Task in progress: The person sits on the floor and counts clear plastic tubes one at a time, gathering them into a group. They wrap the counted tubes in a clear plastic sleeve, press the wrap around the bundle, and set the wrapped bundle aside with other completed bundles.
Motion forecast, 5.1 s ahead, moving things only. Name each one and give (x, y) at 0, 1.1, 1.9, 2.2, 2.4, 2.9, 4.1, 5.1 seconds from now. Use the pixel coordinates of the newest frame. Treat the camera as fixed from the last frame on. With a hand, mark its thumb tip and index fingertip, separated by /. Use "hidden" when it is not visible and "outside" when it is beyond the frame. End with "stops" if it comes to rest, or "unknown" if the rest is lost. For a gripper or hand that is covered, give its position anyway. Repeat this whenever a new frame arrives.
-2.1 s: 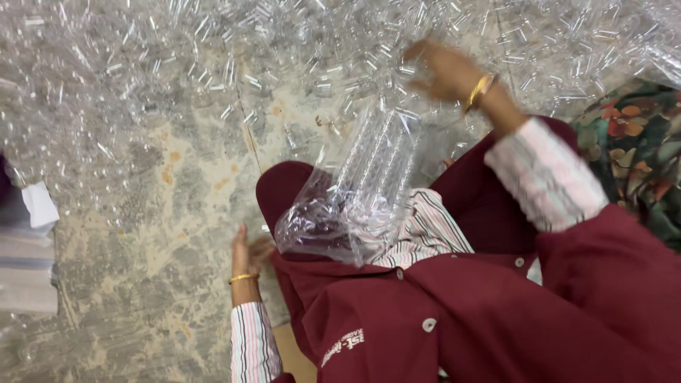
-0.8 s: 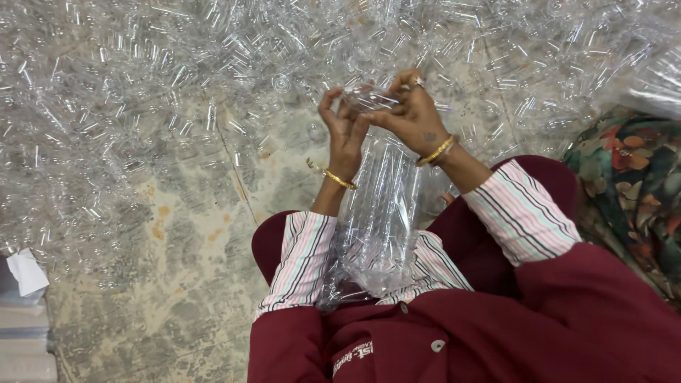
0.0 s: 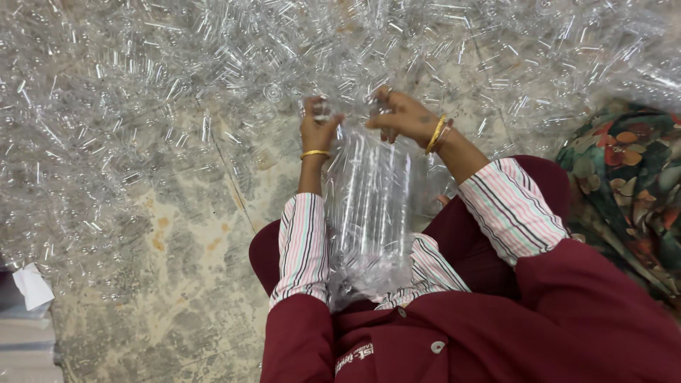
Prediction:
stack of clear plastic tubes: (356, 110) (346, 125) (386, 107) (348, 126) (352, 122) (373, 116) (375, 112) (381, 88)
left hand: (345, 113)/(324, 91) (343, 124)/(347, 80) (293, 138)/(283, 117) (341, 141)/(329, 109) (335, 134)/(329, 112) (253, 128)/(225, 109) (311, 110)/(310, 89) (297, 122)/(289, 103)
right hand: (367, 124)/(369, 100) (365, 121)/(349, 137) (396, 66)/(365, 84) (351, 115)/(343, 127) (352, 109)/(353, 103) (374, 80)/(347, 98) (380, 77)/(356, 95) (395, 60)/(357, 73)

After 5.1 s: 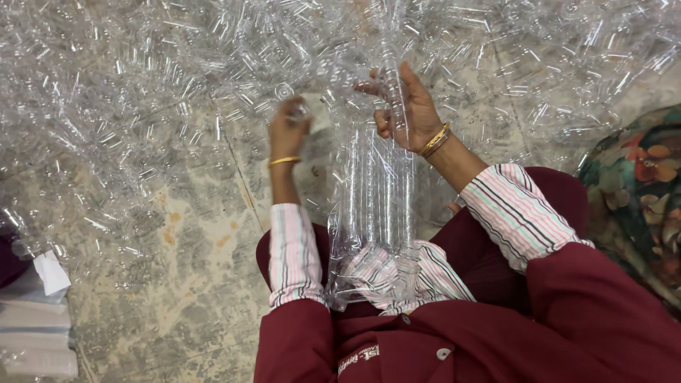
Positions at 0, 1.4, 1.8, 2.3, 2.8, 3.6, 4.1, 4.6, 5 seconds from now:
clear plastic bag of stacked tubes: (375, 207) (375, 207) (375, 207) (375, 207) (375, 207) (341, 234) (340, 213) (389, 184) (398, 198)
stack of clear plastic tubes: (395, 90) (314, 157) (333, 180) (268, 223) (317, 258) (316, 194) (323, 168) hidden hidden
left hand: (310, 121)/(302, 102) (259, 165)/(245, 140) (332, 205)/(318, 177) (288, 246)/(264, 225) (303, 298)/(290, 274) (304, 212)/(285, 212) (286, 205)/(277, 201) (301, 177)/(299, 176) (348, 192)/(326, 149)
right hand: (410, 62)/(371, 74) (357, 166)/(358, 133) (326, 187)/(313, 192) (343, 264)/(330, 257) (371, 214)/(330, 203) (316, 290)/(270, 298) (379, 252)/(365, 223) (479, 138)/(483, 136) (481, 160)/(502, 165)

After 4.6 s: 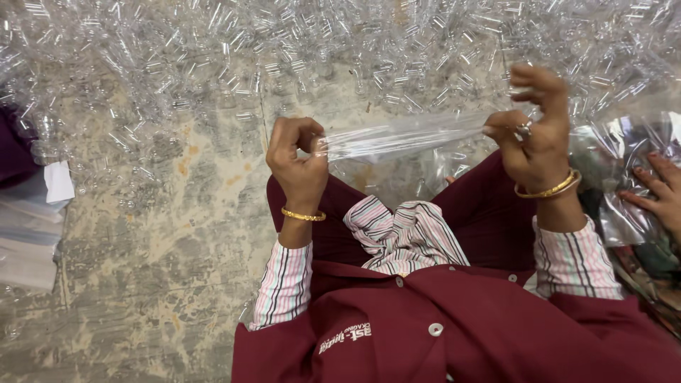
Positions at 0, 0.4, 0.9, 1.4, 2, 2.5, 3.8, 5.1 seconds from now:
clear plastic bag of stacked tubes: (399, 144) (403, 164) (414, 153) (407, 112) (388, 103) (400, 104) (372, 128) (190, 281)
left hand: (318, 138)/(317, 134) (356, 164)/(344, 120) (343, 114)/(351, 124) (336, 97)/(346, 104) (327, 73)/(337, 80) (340, 63)/(350, 75) (372, 105)/(376, 83) (204, 204)/(198, 198)
right hand: (481, 129)/(485, 126) (480, 154)/(497, 160) (491, 128)/(511, 135) (487, 75)/(510, 83) (443, 81)/(440, 88) (462, 85)/(457, 93) (431, 109)/(437, 124) (374, 140)/(361, 118)

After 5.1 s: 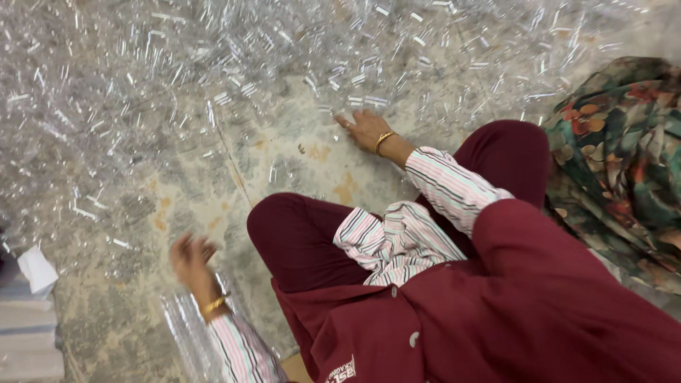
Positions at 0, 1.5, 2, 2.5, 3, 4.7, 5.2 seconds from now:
stack of clear plastic tubes: hidden (400, 71) (386, 79) (344, 99) (375, 80) hidden (394, 119)
left hand: (196, 241)/(188, 236) (380, 115)/(376, 89) (348, 139)/(352, 127) (330, 106)/(304, 82) (342, 112)/(334, 94) (308, 115)/(298, 110) (331, 106)/(301, 87)
right hand: (348, 133)/(331, 114) (410, 69)/(396, 54) (379, 83)/(378, 75) (356, 124)/(357, 80) (384, 86)/(375, 71) unknown

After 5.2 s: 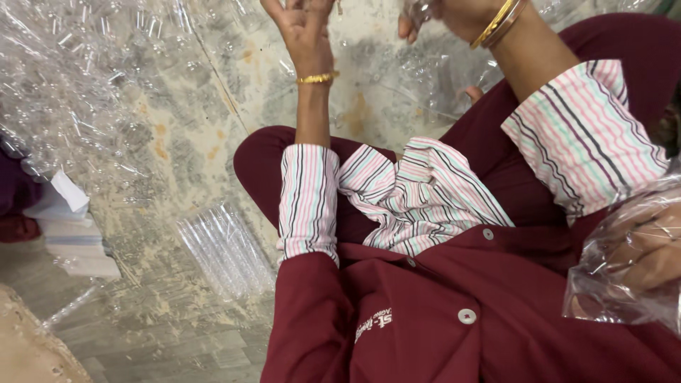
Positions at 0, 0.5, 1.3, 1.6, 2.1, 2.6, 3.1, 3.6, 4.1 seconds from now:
stack of clear plastic tubes: (421, 11) outside outside outside outside outside outside outside outside
left hand: outside outside outside (370, 16)/outside outside (288, 7)/outside (276, 13)/outside outside outside
right hand: outside/(412, 12) outside outside outside outside outside outside outside outside

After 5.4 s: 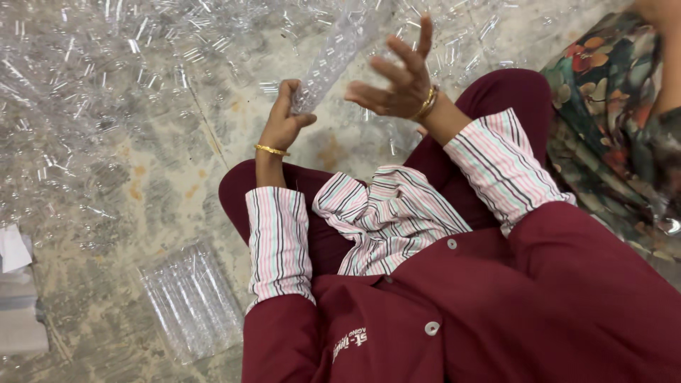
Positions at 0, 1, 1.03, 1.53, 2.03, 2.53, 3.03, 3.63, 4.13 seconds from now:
stack of clear plastic tubes: (330, 62) (243, 143) (236, 152) (152, 228) (183, 225) (239, 185) (180, 210) (298, 140) (314, 132)
empty clear plastic sleeve: (392, 136) (370, 107) (366, 111) (348, 194) (389, 20) (388, 116) (347, 155) (404, 23) (394, 53)
left hand: (314, 119)/(302, 87) (328, 146)/(299, 127) (323, 149)/(292, 132) (279, 191)/(240, 175) (304, 185)/(266, 174) (333, 166)/(301, 154) (278, 168)/(248, 168) (295, 193)/(263, 177) (314, 186)/(305, 163)
right hand: (354, 92)/(351, 76) (332, 149)/(340, 140) (333, 153)/(337, 143) (317, 163)/(296, 122) outside (341, 144)/(360, 154) (349, 134)/(335, 112) (349, 129)/(289, 108) (340, 175)/(287, 158)

